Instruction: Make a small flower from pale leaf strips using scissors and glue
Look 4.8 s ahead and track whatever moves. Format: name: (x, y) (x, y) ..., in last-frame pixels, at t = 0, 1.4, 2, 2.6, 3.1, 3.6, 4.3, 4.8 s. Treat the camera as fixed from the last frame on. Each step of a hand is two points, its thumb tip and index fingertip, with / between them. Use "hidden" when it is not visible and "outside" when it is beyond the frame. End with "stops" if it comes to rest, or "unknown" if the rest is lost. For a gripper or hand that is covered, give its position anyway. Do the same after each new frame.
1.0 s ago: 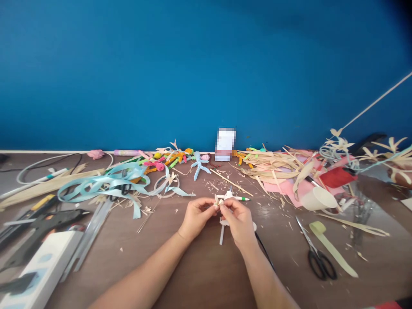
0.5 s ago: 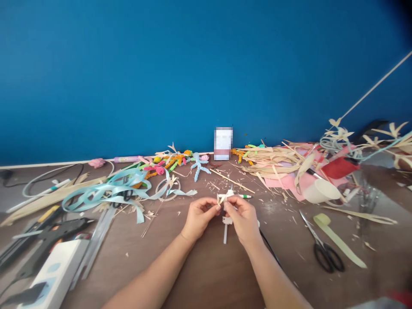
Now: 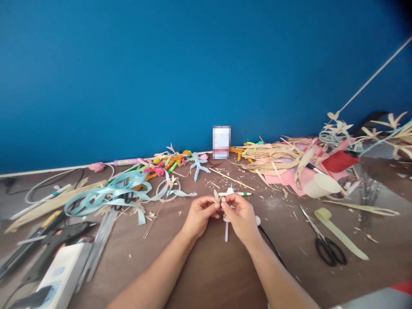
right hand: (222, 203)/(223, 205) (230, 201)/(230, 198) (225, 204)/(223, 207) (223, 204)/(225, 200) (223, 204)/(225, 206) (224, 202)/(224, 205) (222, 205)/(223, 208) (221, 202)/(222, 204)

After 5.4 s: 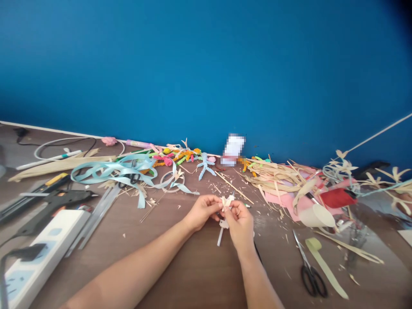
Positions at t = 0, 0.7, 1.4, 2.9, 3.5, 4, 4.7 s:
pale leaf petal: (228, 203) (229, 201) (229, 201) (221, 209) (237, 207) (228, 207) (224, 212)
right hand: (225, 207)/(227, 210) (226, 206)/(227, 208) (227, 205)/(227, 207) (219, 216)/(217, 218) (230, 207)/(232, 207) (225, 210)/(224, 205) (220, 215)/(218, 215)

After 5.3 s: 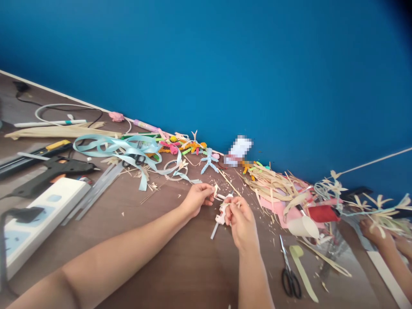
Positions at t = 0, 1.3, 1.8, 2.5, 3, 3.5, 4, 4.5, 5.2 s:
pale leaf flower piece: (216, 189) (213, 187) (214, 188) (213, 185) (210, 180) (208, 178) (210, 179) (215, 184) (216, 185)
left hand: (217, 188)/(216, 193) (214, 186)/(213, 189) (215, 189)/(215, 192) (215, 185)/(214, 190) (210, 180)/(210, 185) (209, 179)/(209, 182) (212, 180)/(211, 185) (216, 184)/(216, 188) (218, 186)/(217, 190)
right hand: (232, 202)/(233, 205) (218, 192)/(214, 191) (219, 192)/(217, 194) (215, 211)/(212, 214) (277, 239)/(279, 247) (217, 182)/(217, 187) (216, 185)/(215, 188) (216, 188)/(215, 192) (218, 191)/(217, 192)

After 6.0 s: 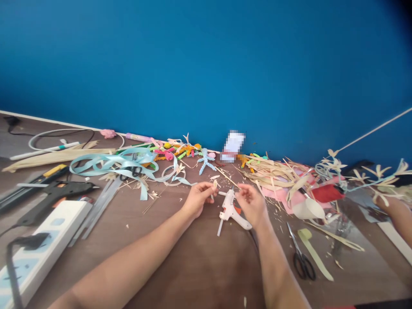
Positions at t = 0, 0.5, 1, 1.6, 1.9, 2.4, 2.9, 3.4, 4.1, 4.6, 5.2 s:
pale leaf flower piece: (215, 184) (217, 184) (217, 186) (223, 193) stops
white hot glue gun: (229, 209) (230, 207) (249, 202) (259, 205) (253, 211) (251, 212) (249, 211) (249, 211) (247, 210) (252, 209) (248, 209)
left hand: (217, 188)/(216, 189) (217, 189)/(216, 187) (219, 189)/(218, 190) (226, 196)/(224, 197) stops
right hand: (237, 194)/(237, 187) (235, 216)/(234, 205) (244, 211)/(241, 205) (255, 214)/(248, 210) (252, 222)/(242, 218) (252, 219)/(241, 220) (250, 218)/(240, 219) (249, 218)/(240, 219) (247, 217)/(239, 218) (253, 215)/(242, 217) (250, 216)/(241, 219)

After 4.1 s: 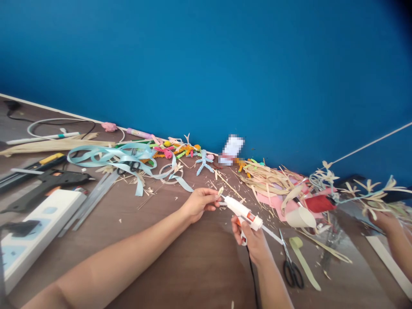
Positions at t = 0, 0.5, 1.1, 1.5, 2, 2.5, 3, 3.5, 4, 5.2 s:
pale leaf flower piece: (221, 191) (221, 193) (220, 191) (221, 191) (221, 191) (220, 191) (220, 191) (207, 178) stops
pale leaf petal: hidden hidden hidden hidden hidden hidden hidden (222, 195) (222, 195) (211, 180)
white hot glue gun: (242, 213) (247, 212) (243, 212) (243, 213) (243, 213) (245, 215) (243, 214) (236, 217) stops
left hand: (222, 196)/(221, 197) (223, 197)/(221, 199) (222, 196)/(221, 198) (222, 197)/(221, 199) (222, 197)/(221, 199) (222, 196)/(220, 197) (222, 196)/(220, 197) (208, 181)/(208, 181) stops
right hand: (241, 220)/(233, 220) (247, 218)/(236, 219) (244, 219)/(235, 222) (245, 219)/(235, 222) (244, 220)/(234, 222) (245, 222)/(235, 223) (244, 222)/(235, 223) (243, 230)/(240, 218) (243, 207)/(239, 202) (210, 186)/(210, 186)

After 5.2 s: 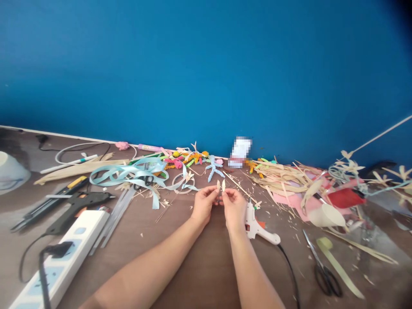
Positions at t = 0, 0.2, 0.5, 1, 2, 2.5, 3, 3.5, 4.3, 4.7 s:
pale leaf flower piece: (218, 185) (219, 186) (220, 187) (220, 187) (221, 190) (222, 190) (223, 190) (225, 190) (225, 189) (220, 190)
left hand: (220, 190)/(220, 188) (222, 191)/(221, 189) (222, 192)/(222, 191) stops

